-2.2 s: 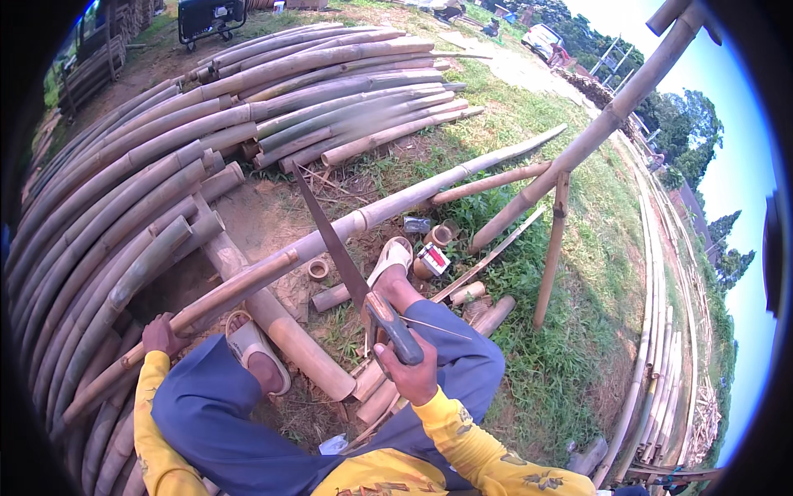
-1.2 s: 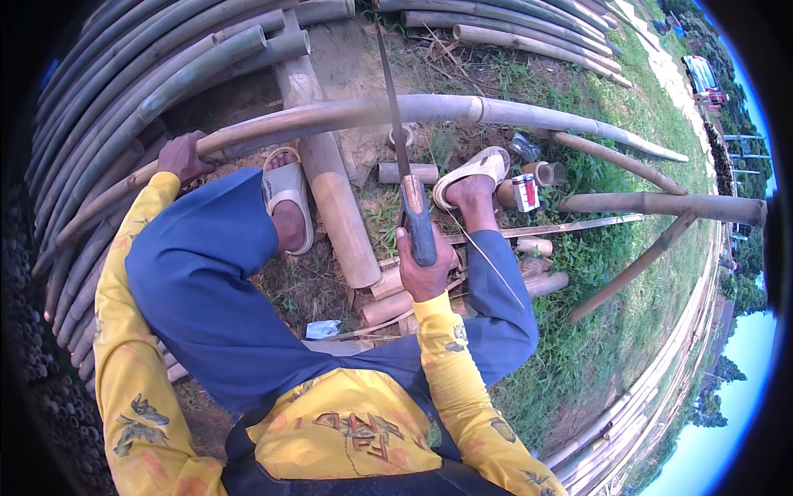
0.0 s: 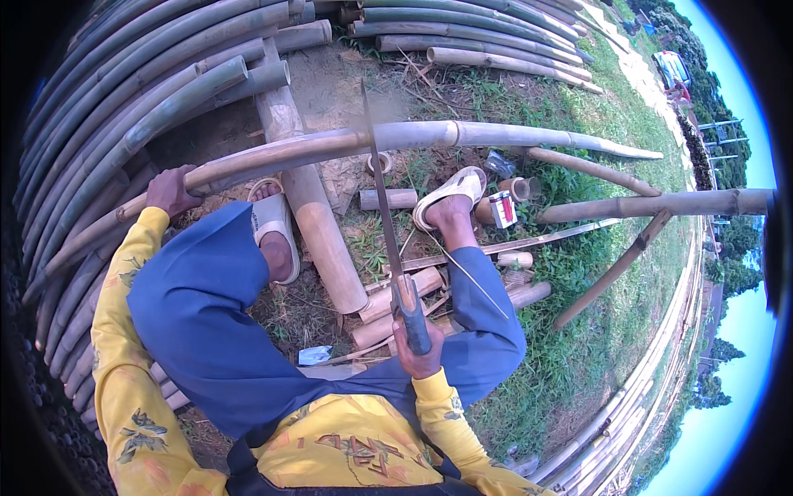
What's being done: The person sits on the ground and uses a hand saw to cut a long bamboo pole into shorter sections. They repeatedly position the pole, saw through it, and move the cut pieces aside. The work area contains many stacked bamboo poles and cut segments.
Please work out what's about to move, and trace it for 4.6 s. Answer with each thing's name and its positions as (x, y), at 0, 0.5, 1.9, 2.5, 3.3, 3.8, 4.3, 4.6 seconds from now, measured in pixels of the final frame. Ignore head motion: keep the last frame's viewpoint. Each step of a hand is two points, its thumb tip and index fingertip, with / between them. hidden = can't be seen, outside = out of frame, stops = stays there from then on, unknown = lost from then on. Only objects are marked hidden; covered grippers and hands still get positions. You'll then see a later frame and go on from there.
hand saw: (390, 242) (392, 249) (376, 151) (381, 153) (387, 162) (386, 153) (386, 166) (401, 222)
thin split bamboo measuring stick: (201, 176) (199, 176) (191, 135) (202, 148) stops
left hand: (199, 200)/(193, 168) (196, 201)/(191, 169) (184, 148)/(178, 120) (328, 169)/(327, 125) (324, 159)/(320, 135) (321, 151)/(318, 127) (321, 158)/(318, 134) (321, 158)/(317, 135)
right hand: (395, 317)/(400, 299) (397, 326)/(401, 311) (378, 224)/(385, 212) (385, 224)/(390, 225) (395, 234)/(399, 240) (393, 218)/(398, 225) (392, 237)/(396, 240) (414, 306)/(416, 296)

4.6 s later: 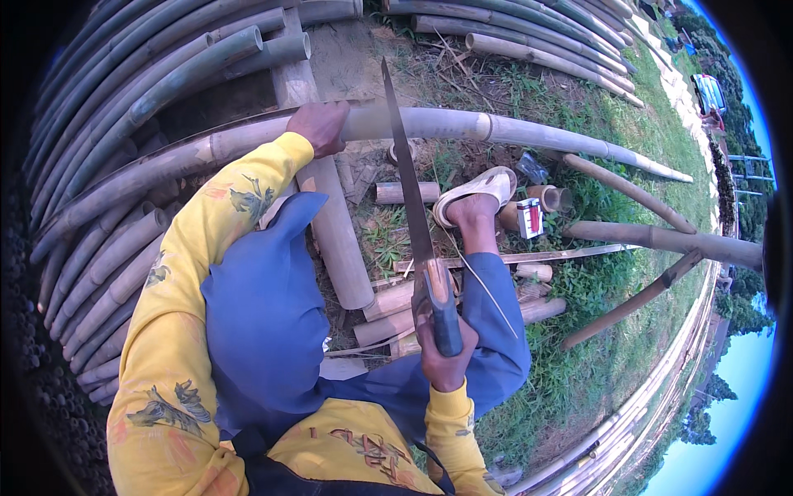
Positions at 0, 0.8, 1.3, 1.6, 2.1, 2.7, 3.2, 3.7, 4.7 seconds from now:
hand saw: (418, 223) (410, 170) (409, 175) (401, 156) (408, 187) (404, 182) (424, 223) (439, 243) (374, 210)
long tapered bamboo pole: (440, 123) (426, 120) (429, 122) (461, 116) (463, 126) (447, 116) (457, 132) (492, 115) (430, 115)
thin split bamboo measuring stick: (217, 125) (217, 125) (173, 138) (158, 115) stops
left hand: (337, 140)/(336, 115) (358, 110)/(343, 87) (294, 87)/(295, 87) (329, 129)/(324, 91) (327, 144)/(323, 117) (321, 134)/(316, 112) (325, 143)/(326, 114) (302, 109)/(307, 68) (289, 137)/(293, 94)
right hand: (421, 317)/(424, 307) (409, 255)/(415, 263) (408, 256)/(416, 264) (402, 250)/(410, 255) (401, 290)/(409, 276) (414, 271)/(417, 266) (418, 314)/(426, 312) (418, 347)/(428, 344) (374, 311)/(383, 306)

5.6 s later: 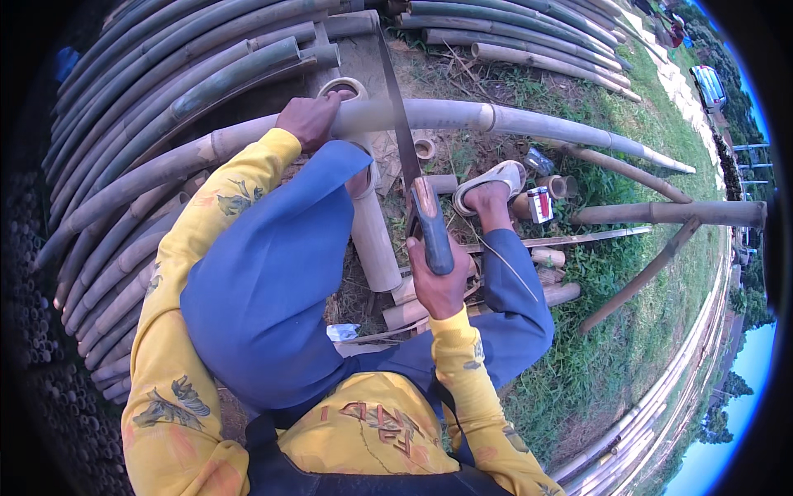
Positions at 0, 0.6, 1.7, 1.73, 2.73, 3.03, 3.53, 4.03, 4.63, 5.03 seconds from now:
hand saw: (409, 161) (422, 242) (408, 195) (404, 163) (402, 199) (406, 212) (401, 179) (414, 148) (399, 177) (393, 110)
long tapered bamboo pole: (440, 114) (439, 114) (440, 116) (441, 116) (433, 112) (435, 110) (439, 112) (458, 119) (431, 110) (438, 108)
left hand: (331, 138)/(334, 104) (329, 137)/(342, 99) (327, 127)/(329, 93) (327, 129)/(329, 94) (324, 117)/(333, 94) (320, 121)/(330, 92) (336, 117)/(347, 94) (323, 114)/(329, 94) (336, 116)/(337, 100) (331, 125)/(331, 99)
right hand: (412, 242)/(416, 236) (424, 333)/(433, 315) (414, 277)/(418, 272) (408, 256)/(414, 255) (410, 279)/(418, 271) (410, 286)/(416, 275) (412, 259)/(419, 256) (398, 216)/(405, 216) (412, 254)/(417, 249) (398, 189)/(405, 191)

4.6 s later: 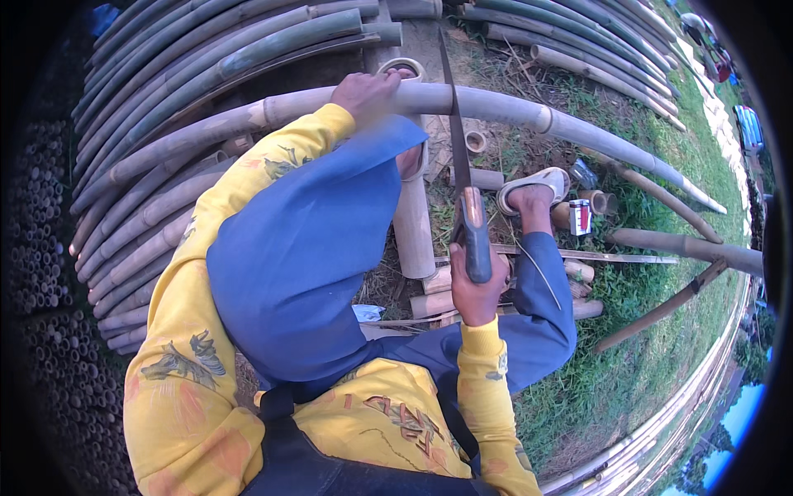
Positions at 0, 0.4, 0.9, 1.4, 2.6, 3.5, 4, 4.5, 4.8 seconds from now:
hand saw: (461, 167) (465, 99) (469, 135) (464, 196) (536, 389) hidden hidden hidden hidden
long tapered bamboo pole: (496, 107) (504, 106) (510, 113) (506, 110) (599, 124) stops
thick cut bamboo section: hidden hidden hidden hidden (388, 82) (190, 180) (198, 189) (186, 124) outside
left hand: (402, 95)/(405, 79) (396, 103)/(399, 77) (407, 97)/(409, 82) (403, 96)/(407, 77) (355, 91)/(357, 42) (373, 162)/(372, 155) (179, 169)/(192, 171) (192, 87)/(216, 84) (240, 17)/(233, 27)
right hand: (461, 248)/(466, 244) (459, 179)/(465, 183) (462, 226)/(466, 224) (456, 279)/(463, 271) (483, 397)/(502, 399) (427, 195)/(439, 139) (445, 202)/(448, 162) (462, 216)/(482, 178) (488, 57)/(516, 23)

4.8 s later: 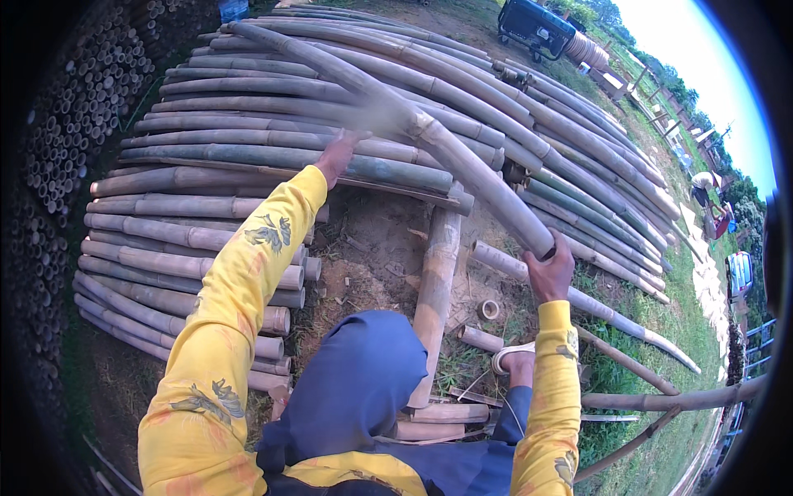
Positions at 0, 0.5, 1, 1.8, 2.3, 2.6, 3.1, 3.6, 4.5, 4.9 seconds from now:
long tapered bamboo pole: (595, 308) (595, 308) (595, 308) (595, 308) (599, 304) (600, 305) (583, 309) (481, 290) (523, 301) (404, 250)
thin split bamboo measuring stick: (285, 172) (307, 175) (303, 188) (268, 310) (382, 362) (387, 369) (367, 359) (258, 312) (255, 309) (288, 317)
left hand: (363, 132)/(344, 129) (378, 195)/(382, 171) (375, 209)/(371, 199) (402, 343)/(395, 333) (479, 273)/(492, 248) (473, 266)/(484, 248) (374, 249)/(390, 228) (185, 186)/(195, 167) (492, 305)/(497, 290) (341, 240)/(356, 217)
right hand: (524, 250)/(551, 227) (548, 327)/(569, 299) (537, 402)/(554, 381) (418, 362)/(426, 348) (422, 376)/(424, 358) (420, 378)/(420, 362) (424, 386)/(426, 376) (424, 390)/(428, 377) (434, 384)/(432, 373) (444, 381)/(444, 362)

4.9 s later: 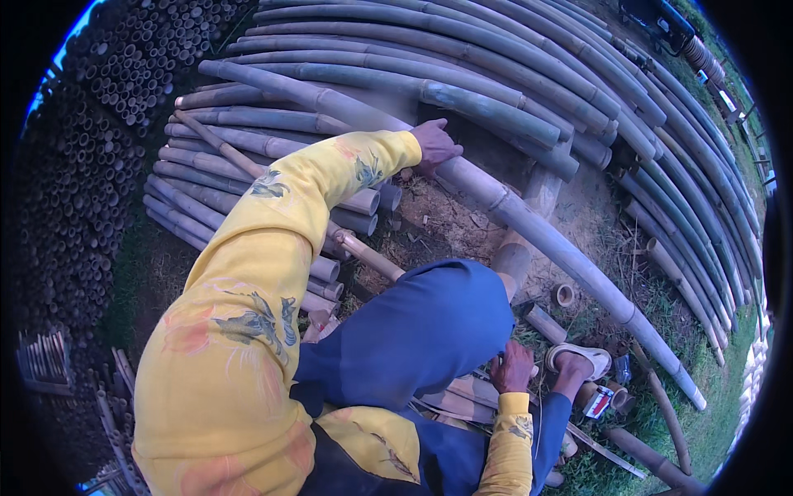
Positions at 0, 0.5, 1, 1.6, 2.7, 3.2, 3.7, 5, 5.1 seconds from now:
hand saw: hidden hidden hidden hidden hidden hidden (516, 488) (467, 485) outside
long tapered bamboo pole: (489, 192) (405, 178) (405, 178) (405, 178) (405, 178) (563, 266) (587, 289) (605, 296) (601, 309)
thin split bamboo measuring stick: (353, 244) (325, 205) (352, 174) (328, 154) (364, 136) (406, 162) (472, 192) (409, 158) (412, 164)
left hand: (428, 176)/(448, 155) (303, 141)/(285, 106) (297, 126)/(281, 133) (282, 119)/(257, 123) (431, 191)/(450, 149) (452, 223)/(467, 195) (449, 202)/(469, 173) (456, 189)/(460, 181) (460, 191)/(463, 187)
right hand: (494, 358)/(501, 337) (480, 339)/(490, 328) (522, 313)/(531, 296) (496, 269)/(504, 237) (504, 233)/(510, 213) (502, 235)/(509, 215) outside (424, 483)/(423, 482) outside

